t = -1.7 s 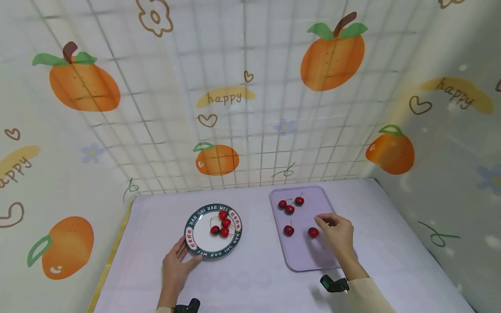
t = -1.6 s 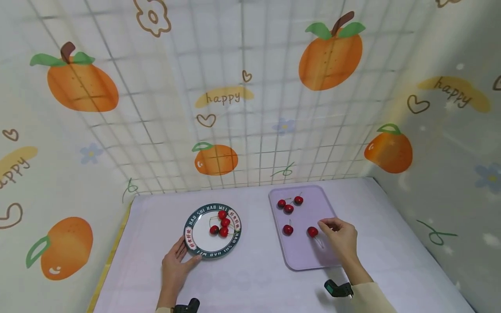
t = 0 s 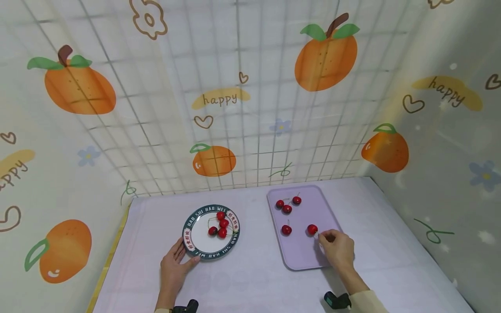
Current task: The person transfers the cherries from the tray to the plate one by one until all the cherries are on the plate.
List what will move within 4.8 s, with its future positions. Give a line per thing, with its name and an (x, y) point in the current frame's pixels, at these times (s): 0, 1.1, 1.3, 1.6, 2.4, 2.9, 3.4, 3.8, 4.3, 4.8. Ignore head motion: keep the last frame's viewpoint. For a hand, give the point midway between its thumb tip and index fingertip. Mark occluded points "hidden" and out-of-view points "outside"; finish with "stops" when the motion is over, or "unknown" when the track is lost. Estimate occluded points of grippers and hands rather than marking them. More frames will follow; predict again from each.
single red cherry: (312, 229) (302, 193) (295, 193) (280, 193) (247, 200) (230, 210) (217, 221) (212, 231) (214, 238) (214, 240)
right hand: (334, 232) (325, 198) (317, 198) (303, 197) (271, 202) (255, 210) (242, 219) (238, 227) (237, 233) (237, 235)

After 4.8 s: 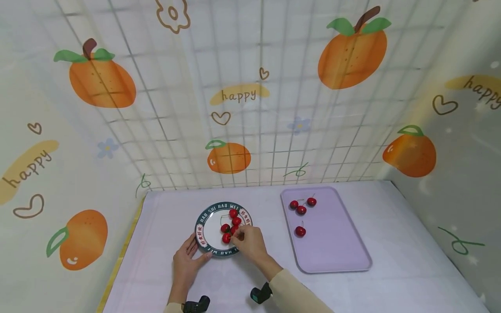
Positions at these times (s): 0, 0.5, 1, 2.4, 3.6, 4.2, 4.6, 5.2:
single red cherry: (300, 231) (300, 231) (300, 231) (300, 231) (293, 211) (271, 209) (254, 210) (234, 214)
right hand: (249, 234) (256, 228) (281, 217) (318, 223) (313, 208) (292, 204) (275, 205) (254, 209)

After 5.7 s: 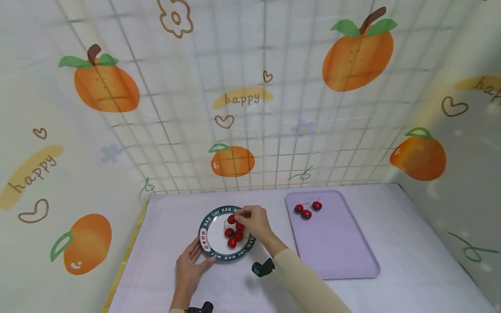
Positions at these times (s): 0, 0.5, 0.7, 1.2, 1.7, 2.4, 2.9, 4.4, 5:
single red cherry: (316, 206) (316, 206) (316, 206) (316, 206) (316, 206) (316, 206) (316, 206) (319, 194) (308, 183)
right hand: (251, 213) (250, 215) (251, 218) (252, 216) (276, 206) (317, 200) (333, 200) (332, 193) (324, 184)

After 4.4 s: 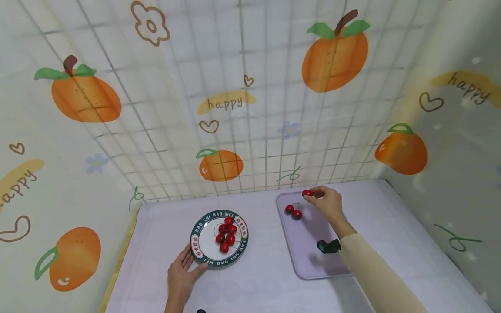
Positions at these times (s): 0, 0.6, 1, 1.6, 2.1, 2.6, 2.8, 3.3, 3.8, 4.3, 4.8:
single red cherry: (308, 193) (297, 183) (282, 184) (252, 191) (228, 206) (213, 227) (213, 233) (210, 243) (212, 244) (214, 248) (214, 248)
right hand: (321, 192) (312, 183) (297, 184) (269, 191) (245, 204) (230, 223) (229, 229) (227, 240) (228, 240) (244, 225) (282, 205)

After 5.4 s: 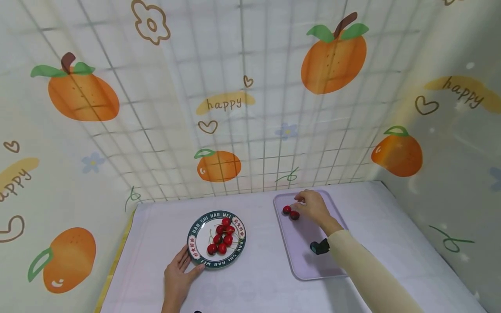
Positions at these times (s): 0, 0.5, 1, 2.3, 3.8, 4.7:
pair of red cherries: (290, 212) (290, 212) (291, 211) (288, 203) (277, 177) (238, 193)
right hand: (309, 200) (315, 203) (311, 204) (313, 202) (305, 180) (267, 194)

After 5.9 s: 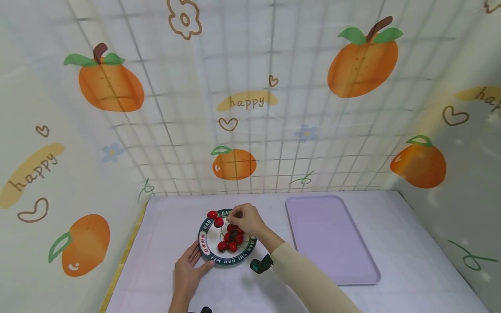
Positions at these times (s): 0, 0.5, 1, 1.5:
pair of red cherries: (215, 218) (213, 231) stops
right hand: (244, 216) (241, 225) (239, 227) (244, 218)

